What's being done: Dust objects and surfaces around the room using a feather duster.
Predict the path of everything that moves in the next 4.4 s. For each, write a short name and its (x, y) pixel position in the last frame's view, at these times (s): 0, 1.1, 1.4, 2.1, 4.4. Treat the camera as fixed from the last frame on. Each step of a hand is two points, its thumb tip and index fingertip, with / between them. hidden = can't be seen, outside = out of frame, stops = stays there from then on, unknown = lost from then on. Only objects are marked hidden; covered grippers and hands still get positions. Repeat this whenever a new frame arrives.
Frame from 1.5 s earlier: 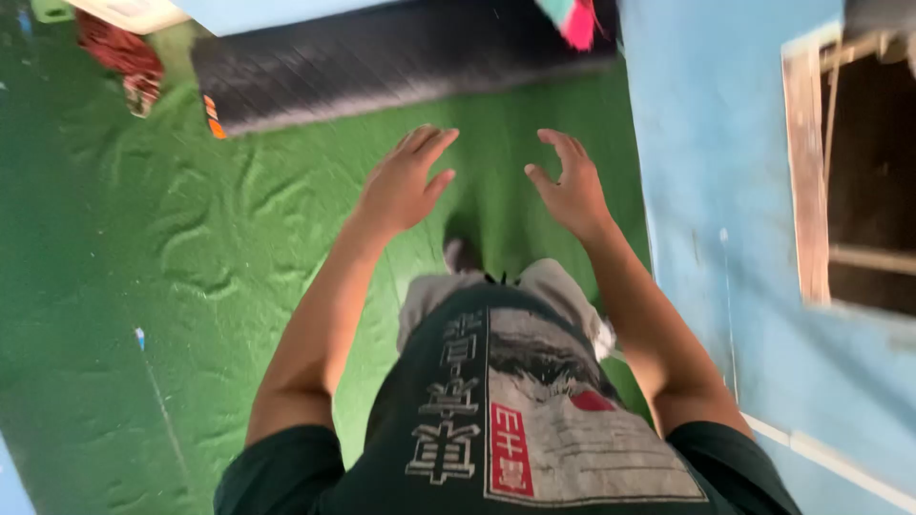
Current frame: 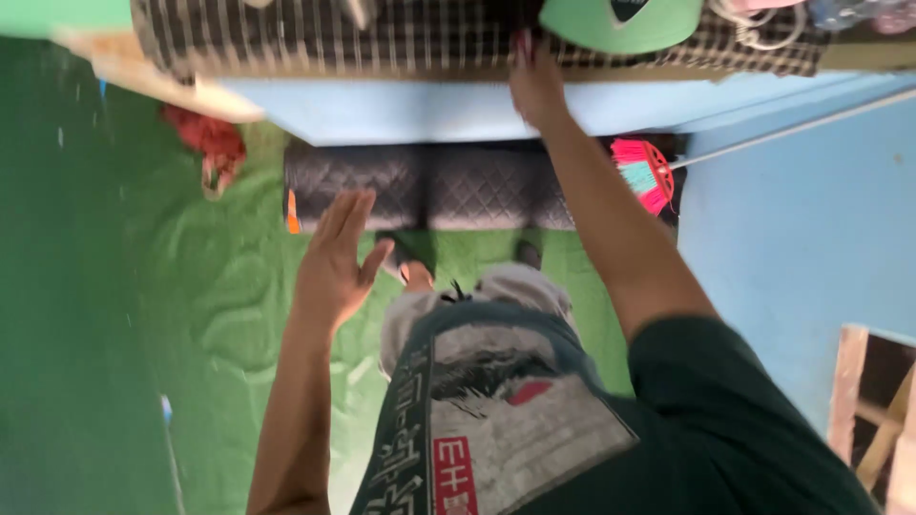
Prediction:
brown feather duster: (515, 17) (460, 84) (389, 163) (172, 120) hidden
left hand: (390, 242)/(368, 193) (410, 340)/(386, 304) (379, 346)/(352, 309) (149, 433)/(112, 407) outside
right hand: (514, 64)/(517, 72) (503, 173)/(509, 176) (454, 222)/(462, 224) (204, 156)/(242, 165) unknown

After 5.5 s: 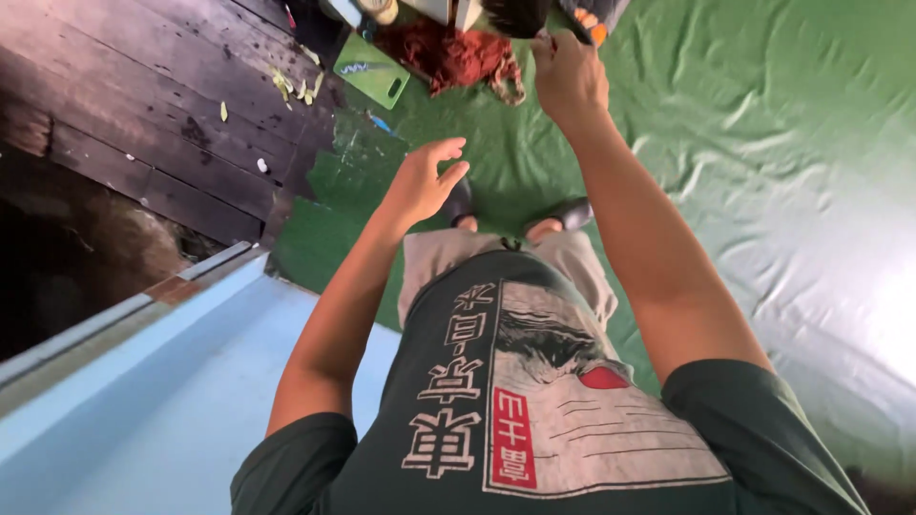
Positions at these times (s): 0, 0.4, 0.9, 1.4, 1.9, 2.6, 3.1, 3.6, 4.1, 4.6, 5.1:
brown feather duster: (518, 14) (520, 45) outside outside outside outside outside outside outside outside outside
left hand: (466, 167)/(462, 143) (509, 164)/(520, 160) outside outside outside outside outside unknown
right hand: (531, 45)/(547, 55) (524, 148)/(512, 148) (540, 226)/(535, 213) (563, 190)/(557, 184) (549, 160)/(547, 157) (607, 105)/(602, 95) (677, 100)/(666, 86) (671, 82)/(665, 67) (616, 58)/(614, 45) (626, 136)/(626, 121) (705, 252)/(699, 241)

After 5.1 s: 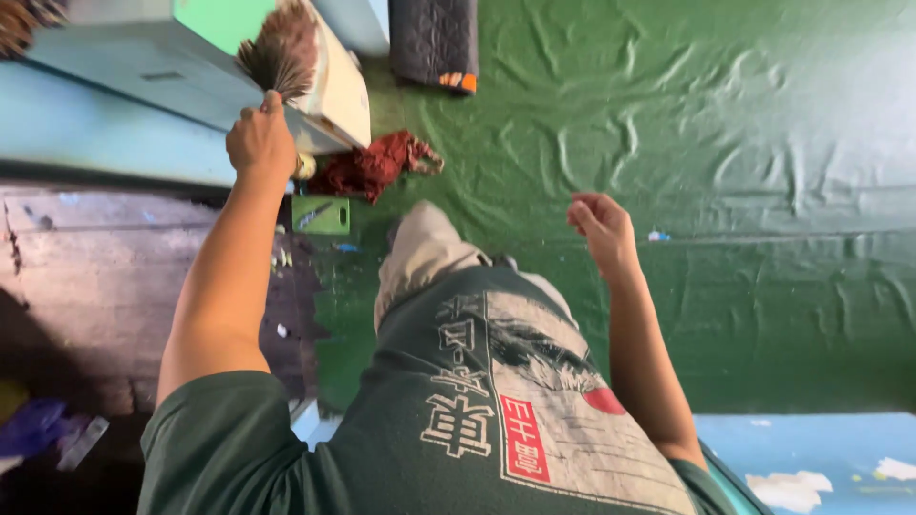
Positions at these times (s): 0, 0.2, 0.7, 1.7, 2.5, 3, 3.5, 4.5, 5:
brown feather duster: (282, 51) (326, 81) outside outside outside outside outside outside outside
left hand: (272, 124)/(266, 97) (292, 138)/(293, 105) outside outside unknown
right hand: (577, 203)/(571, 197) (570, 186)/(563, 180) outside outside outside outside outside outside outside

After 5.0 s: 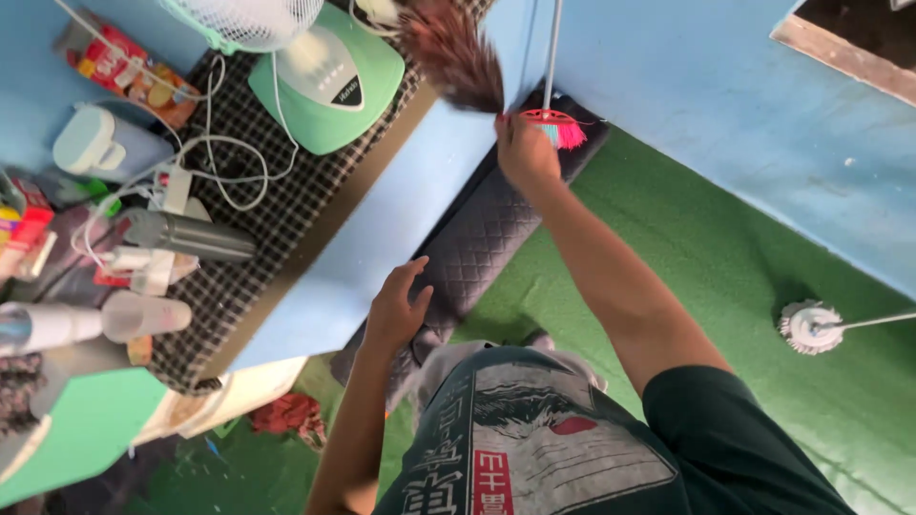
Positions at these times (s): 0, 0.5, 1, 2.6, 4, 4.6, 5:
brown feather duster: (455, 54) outside outside hidden outside outside outside
left hand: (429, 290)/(423, 258) (451, 276)/(445, 252) (502, 147)/(502, 130) (755, 54)/(772, 29) outside outside outside
right hand: (497, 123)/(508, 129) (531, 20)/(543, 33) outside unknown

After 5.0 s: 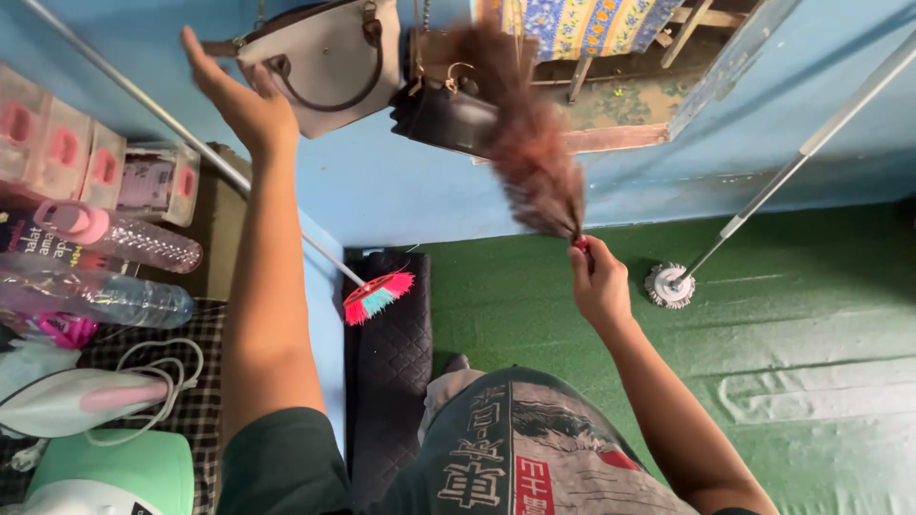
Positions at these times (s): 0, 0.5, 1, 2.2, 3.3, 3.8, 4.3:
brown feather duster: (530, 146) (531, 166) (534, 181) (590, 190) (585, 159) (544, 165) (519, 184)
beige handbag: (326, 64) (369, 87) stops
black handbag with gold handle: (447, 120) (443, 116) (451, 139) (478, 163) (441, 100) (399, 83) (449, 141)
left hand: (264, 70)/(195, 26) (442, 108)/(413, 66) (468, 123)/(436, 96) (486, 183)/(461, 163) (389, 126)/(411, 109) (376, 121)/(410, 93) (396, 135)/(392, 118)
right hand: (570, 251)/(575, 241) (576, 269)/(580, 263) (580, 279)/(580, 280) (660, 288)/(666, 288) (586, 266)/(592, 272) (579, 286)/(579, 296) (612, 277)/(611, 283)

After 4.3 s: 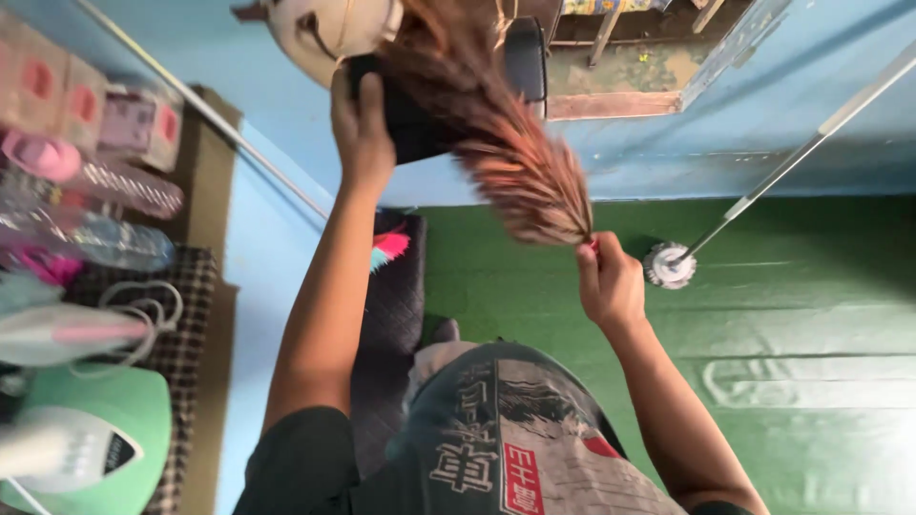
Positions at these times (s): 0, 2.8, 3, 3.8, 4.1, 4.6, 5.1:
brown feather duster: (501, 143) (457, 123) (495, 45) outside outside (377, 130) (379, 193)
beige handbag: (326, 31) (343, 110) (340, 62) (321, 33) (314, 59) (314, 59) hidden
black handbag with gold handle: (437, 93) hidden (456, 73) stops
left hand: (365, 80)/(365, 61) (309, 86)/(304, 98) (310, 71)/(297, 58) (302, 84)/(280, 53) (304, 108)/(278, 78) (308, 229)/(290, 214) (345, 276)/(337, 266)
right hand: (588, 247)/(589, 254) (504, 142)/(520, 149) (526, 75)/(544, 88) unknown

